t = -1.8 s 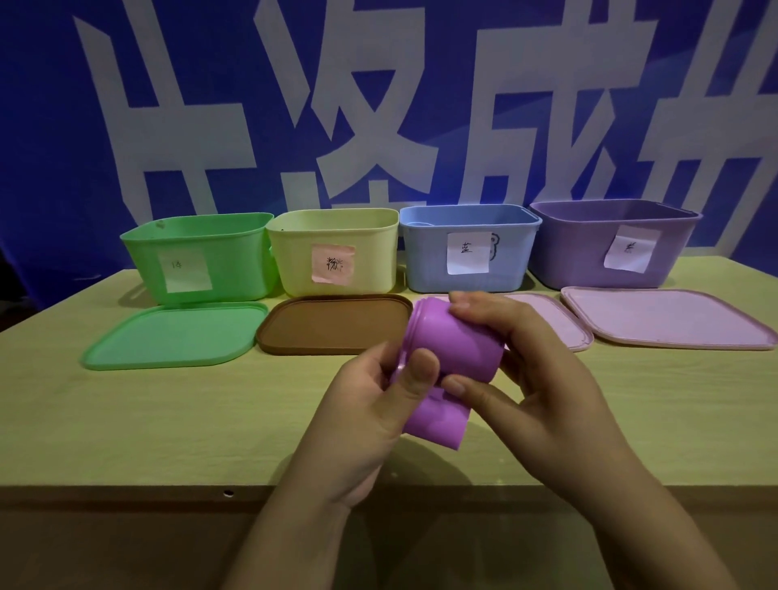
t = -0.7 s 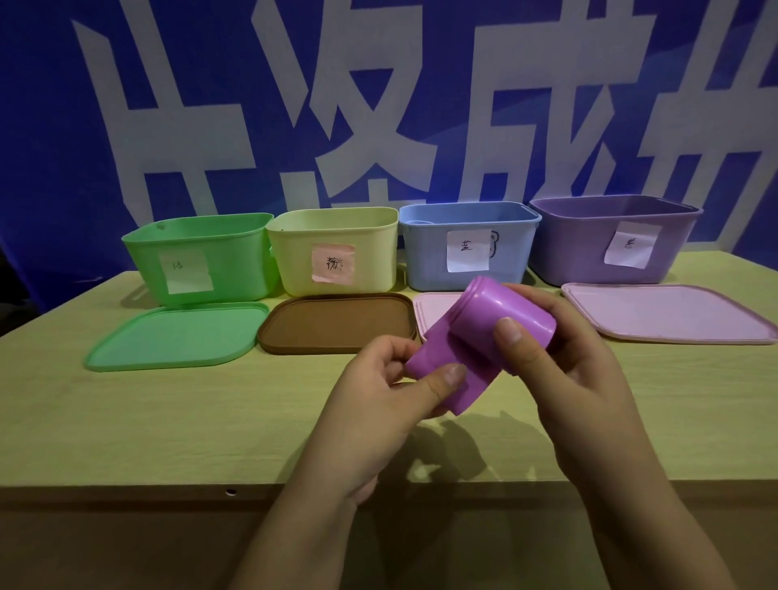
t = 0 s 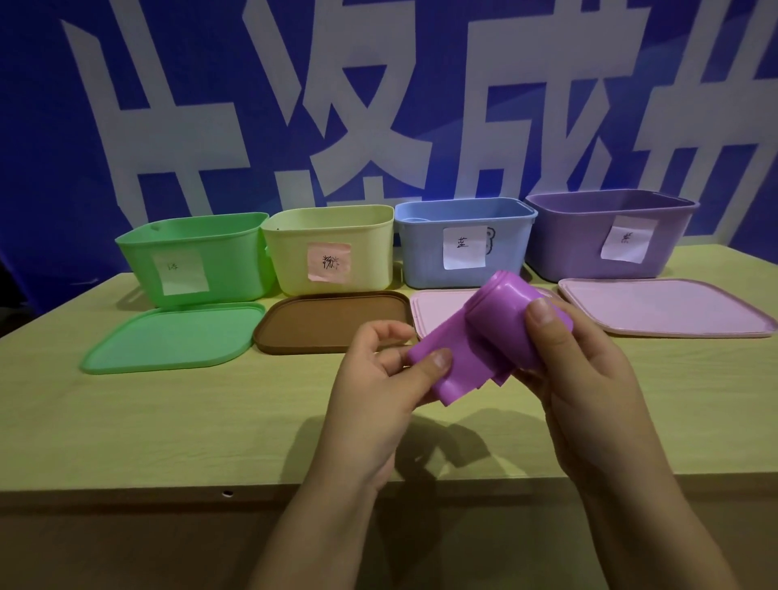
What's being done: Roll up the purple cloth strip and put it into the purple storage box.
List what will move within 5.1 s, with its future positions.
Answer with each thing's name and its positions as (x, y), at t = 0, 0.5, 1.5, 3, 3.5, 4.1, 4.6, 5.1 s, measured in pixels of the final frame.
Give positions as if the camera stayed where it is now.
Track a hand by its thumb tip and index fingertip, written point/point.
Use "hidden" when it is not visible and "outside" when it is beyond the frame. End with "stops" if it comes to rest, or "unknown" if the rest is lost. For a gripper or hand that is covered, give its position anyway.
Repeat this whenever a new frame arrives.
purple cloth strip: (498, 328) (491, 336) (471, 346) (450, 335) (512, 223) (666, 114) (599, 233) (599, 239)
left hand: (447, 356)/(423, 334) (449, 368)/(446, 336) (454, 382)/(450, 341) (456, 339)/(446, 308) (504, 248)/(496, 224) (658, 143)/(657, 119) (604, 244)/(599, 234) (612, 250)/(605, 238)
right hand: (530, 301)/(502, 300) (507, 322)/(497, 297) (468, 368)/(469, 298) (452, 359)/(446, 316) (515, 244)/(503, 225) (686, 144)/(679, 118) (644, 182)/(638, 171) (635, 190)/(630, 179)

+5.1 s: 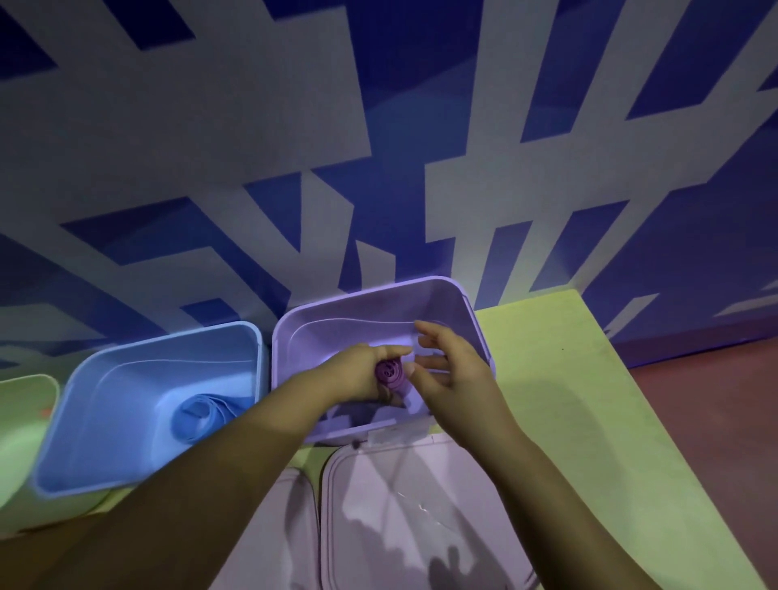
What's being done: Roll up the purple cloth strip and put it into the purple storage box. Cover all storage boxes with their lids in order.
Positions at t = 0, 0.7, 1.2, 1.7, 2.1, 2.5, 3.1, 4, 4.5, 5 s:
purple cloth strip: (391, 375) (383, 388) (383, 388) (383, 388) hidden hidden hidden hidden hidden hidden
pink lid: (423, 523) (423, 523) (452, 563) (437, 572) (401, 456) (374, 363) (388, 356) (393, 355) (390, 358) (401, 359)
pink lid: (274, 541) (274, 541) (274, 541) (274, 541) (274, 541) (274, 541) (274, 541) (274, 541) (274, 541) (232, 552)
left hand: (402, 402)/(412, 346) (353, 580)/(350, 554) outside outside (221, 483)/(253, 468) (295, 445)/(283, 405) (306, 414)/(286, 379) (318, 404)/(306, 317) (295, 404)/(279, 359) outside
right hand: (409, 361)/(413, 319) (533, 513)/(553, 479) (587, 566)/(564, 522) (682, 506)/(608, 528) (542, 439)/(535, 387) (476, 339)/(488, 308) (471, 340)/(487, 315) (456, 314)/(460, 279) (413, 362)/(404, 322) (296, 572)/(309, 531)

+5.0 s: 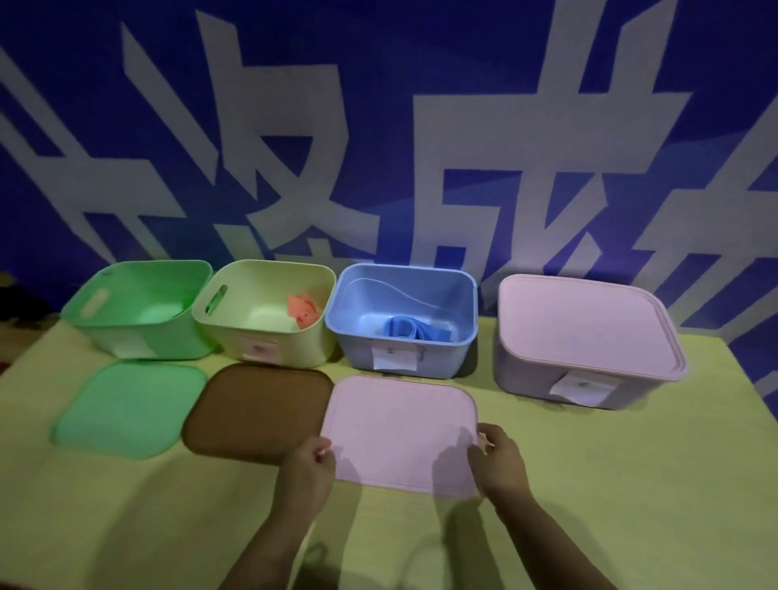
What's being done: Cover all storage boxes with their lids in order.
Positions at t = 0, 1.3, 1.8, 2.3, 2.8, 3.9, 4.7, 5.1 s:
pink lid: (399, 434) (408, 313) (406, 294) (401, 304) (408, 305) stops
brown lid: (257, 412) (257, 412) (257, 412) (257, 412) (257, 412) (257, 412) (240, 399) (234, 343)
left hand: (327, 457)/(331, 452) (302, 282)/(293, 264) (332, 323)/(343, 303) (333, 329)/(330, 315) (344, 334)/(341, 323) (240, 427)/(230, 408) (187, 421)/(216, 399) (175, 313)/(187, 291)
right hand: (471, 447)/(476, 430) (475, 326)/(477, 314) (459, 308)/(479, 302) (457, 318)/(468, 309) (462, 320)/(472, 312) (337, 413)/(352, 393) (293, 390)/(304, 393) (297, 357)/(292, 350)

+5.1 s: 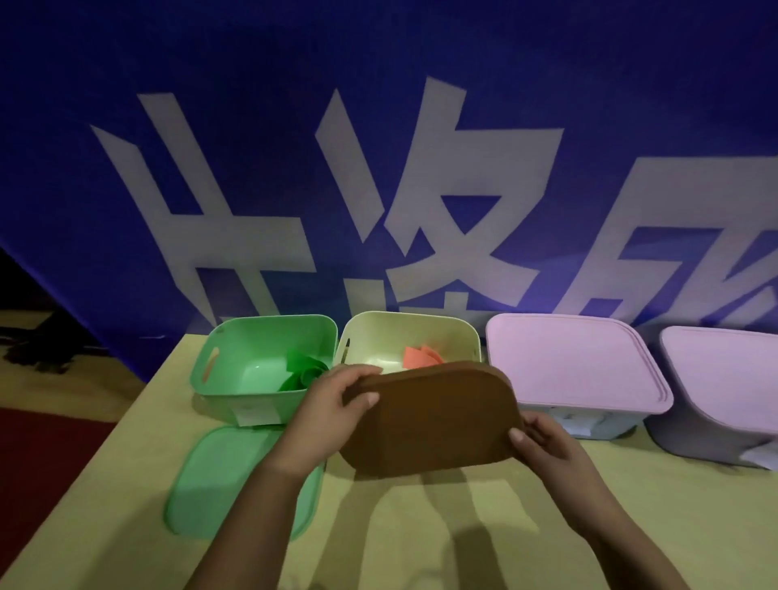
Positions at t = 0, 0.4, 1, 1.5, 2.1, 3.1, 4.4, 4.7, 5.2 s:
brown lid: (429, 418) (433, 366) (412, 347) (408, 353) (393, 350) (412, 349) (409, 355) stops
green lid: (237, 482) (237, 482) (237, 482) (237, 482) (237, 482) (237, 482) (237, 482) (237, 482) (251, 467)
left hand: (375, 390)/(384, 364) (312, 401)/(316, 401) (338, 363)/(344, 368) (353, 371)/(355, 370) (339, 358)/(338, 352) (360, 373)/(350, 366) (234, 419)/(238, 410) (170, 509)/(149, 505) (148, 500)/(158, 459)
right hand: (510, 435)/(499, 426) (513, 371)/(499, 371) (483, 350)/(480, 354) (462, 364)/(470, 337) (465, 371)/(470, 359) (477, 342)/(483, 334) (313, 442)/(320, 407) (293, 495)/(311, 457) (324, 496)/(303, 455)

